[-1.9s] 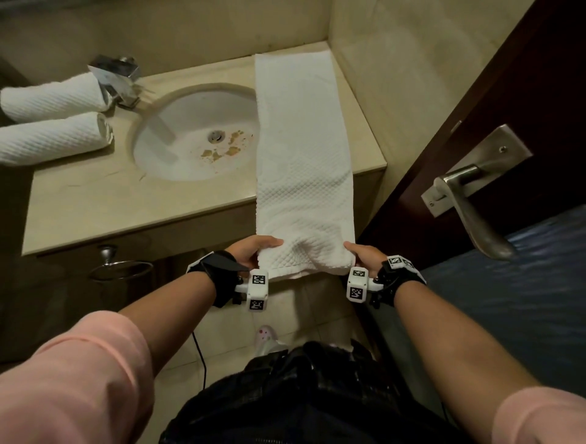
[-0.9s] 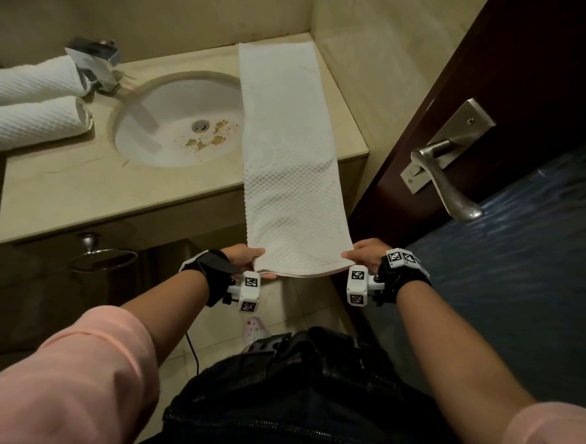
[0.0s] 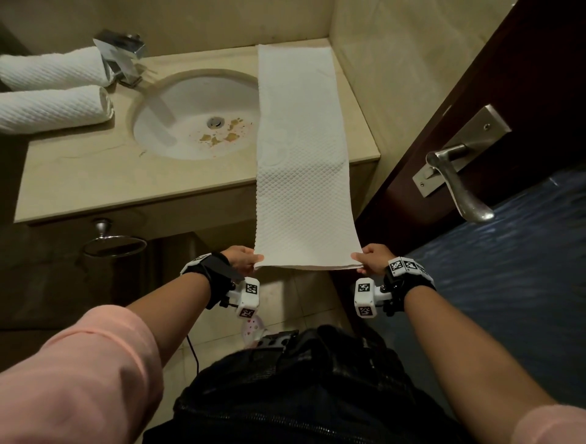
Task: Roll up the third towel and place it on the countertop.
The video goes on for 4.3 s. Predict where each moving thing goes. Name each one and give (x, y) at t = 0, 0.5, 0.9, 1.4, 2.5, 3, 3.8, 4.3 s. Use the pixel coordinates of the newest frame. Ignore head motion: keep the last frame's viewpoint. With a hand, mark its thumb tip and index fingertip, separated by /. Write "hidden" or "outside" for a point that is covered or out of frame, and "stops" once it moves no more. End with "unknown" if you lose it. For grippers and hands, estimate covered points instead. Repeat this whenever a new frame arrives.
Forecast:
left hand: (262, 258)/(263, 262) (261, 239)/(263, 244) (251, 242)/(260, 231) (250, 235)/(259, 232) (255, 235)/(256, 236) (254, 240)/(254, 238) (255, 238)/(265, 237) (265, 239)/(267, 240)
right hand: (353, 256)/(359, 258) (362, 243)/(355, 234) (361, 237)/(358, 237) (372, 242)/(359, 232) (353, 243)/(354, 242) (351, 244)/(359, 238) (344, 243)/(340, 241) (343, 248)/(341, 239)

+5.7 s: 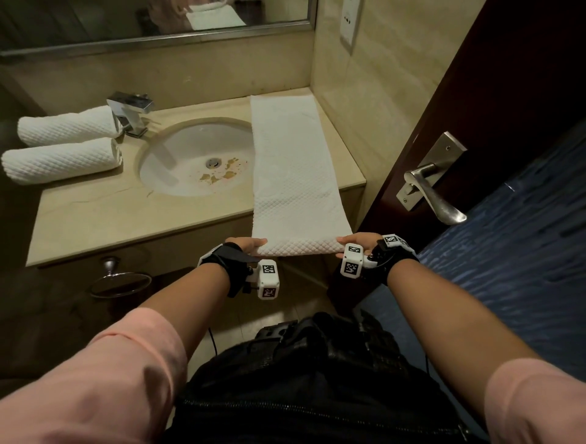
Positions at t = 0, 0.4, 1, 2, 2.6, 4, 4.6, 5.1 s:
white textured towel: (294, 178) (293, 176) (292, 170) (292, 171) (292, 170) (292, 166) stops
left hand: (270, 243)/(259, 250) (263, 237)/(250, 236) (303, 255)/(297, 230) (292, 234)/(301, 232) (296, 239)/(295, 235) (304, 243)/(295, 231) (293, 226)/(297, 220) (297, 238)/(297, 216)
right hand: (335, 246)/(343, 249) (336, 239)/(338, 244) (340, 231)/(339, 225) (343, 236)/(345, 241) (349, 222)/(358, 232) (324, 230)/(316, 224) (326, 224)/(318, 219) (324, 221)/(318, 214)

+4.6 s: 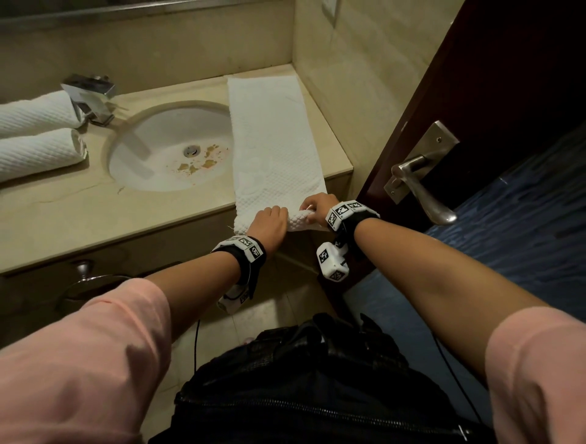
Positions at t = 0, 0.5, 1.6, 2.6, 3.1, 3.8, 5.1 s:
white textured towel: (273, 154) (275, 153) (273, 153) (270, 153) (266, 149) (263, 145) (269, 143)
left hand: (276, 222)/(281, 215) (282, 234)/(281, 210) (283, 227)/(280, 215) (272, 217)/(271, 214) (276, 212)/(280, 194) (279, 218)/(276, 200) (269, 211)/(266, 208)
right hand: (311, 219)/(303, 213) (309, 215)/(303, 208) (316, 245)/(307, 226) (305, 215)/(304, 213) (300, 215)/(298, 207) (299, 216)/(295, 191) (300, 203)/(295, 194)

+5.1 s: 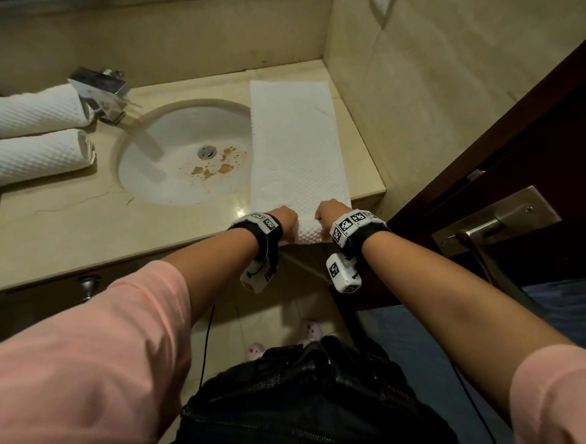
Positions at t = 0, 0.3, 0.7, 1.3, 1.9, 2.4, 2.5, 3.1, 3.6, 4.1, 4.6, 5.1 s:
white textured towel: (297, 162) (297, 163) (298, 161) (297, 157) (296, 153) (296, 154) (296, 152) (296, 148) (297, 147) (297, 144) (292, 140) (293, 138)
left hand: (291, 239)/(288, 234) (297, 238)/(288, 230) (295, 234)/(285, 225) (298, 232)/(295, 206) (291, 220)/(294, 211) (294, 214)/(293, 208) (292, 216)/(289, 210) (296, 217)/(290, 208) (297, 221)/(295, 194) (296, 215)/(291, 190) (299, 201)/(292, 186) (294, 203)/(296, 182)
right hand: (326, 232)/(320, 219) (327, 241)/(319, 221) (321, 238)/(311, 217) (318, 214)/(313, 209) (313, 220)/(309, 212) (318, 216)/(312, 201) (322, 212)/(318, 193) (318, 204)/(313, 200) (315, 193)/(312, 192) (317, 202)/(316, 197) (323, 208)/(312, 175) (317, 192)/(308, 185)

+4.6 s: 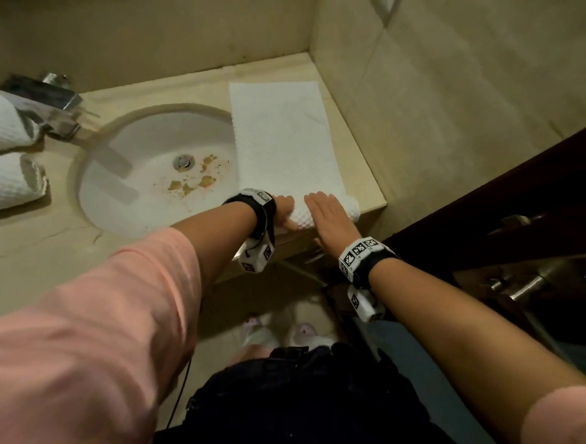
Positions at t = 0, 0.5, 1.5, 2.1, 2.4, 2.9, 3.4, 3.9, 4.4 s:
left hand: (296, 224)/(286, 206) (291, 227)/(291, 202) (279, 218)/(283, 200) (290, 221)/(286, 206) (294, 219)/(282, 203) (293, 218)/(288, 185) (298, 206)/(288, 185) (298, 204)/(286, 182) (291, 201)/(294, 173)
right hand: (323, 231)/(310, 195) (316, 214)/(304, 205) (316, 217)/(308, 203) (313, 226)/(307, 193) (319, 218)/(304, 193) (309, 220)/(306, 198) (306, 209)/(303, 182) (323, 207)/(307, 177) (315, 196)/(304, 173)

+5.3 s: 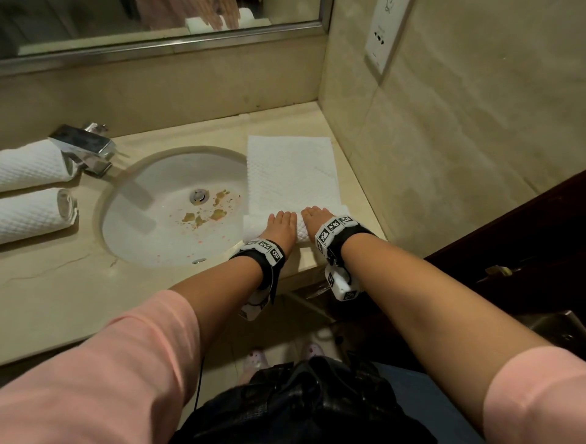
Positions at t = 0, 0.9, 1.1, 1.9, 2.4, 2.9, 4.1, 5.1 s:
white textured towel: (293, 188) (291, 183) (290, 182) (292, 175) (290, 173) (290, 170) stops
left hand: (284, 244)/(292, 209) (305, 234)/(293, 210) (302, 230)/(292, 208) (299, 214)/(293, 194) (292, 208)/(296, 189) (304, 209)/(297, 186) (283, 194)/(283, 201) (283, 188)/(285, 184)
right hand: (314, 239)/(304, 210) (322, 234)/(307, 203) (320, 233)/(309, 206) (310, 203)/(311, 200) (309, 206)/(313, 199) (316, 208)/(312, 177) (313, 185)/(311, 182) (312, 199)/(307, 175)

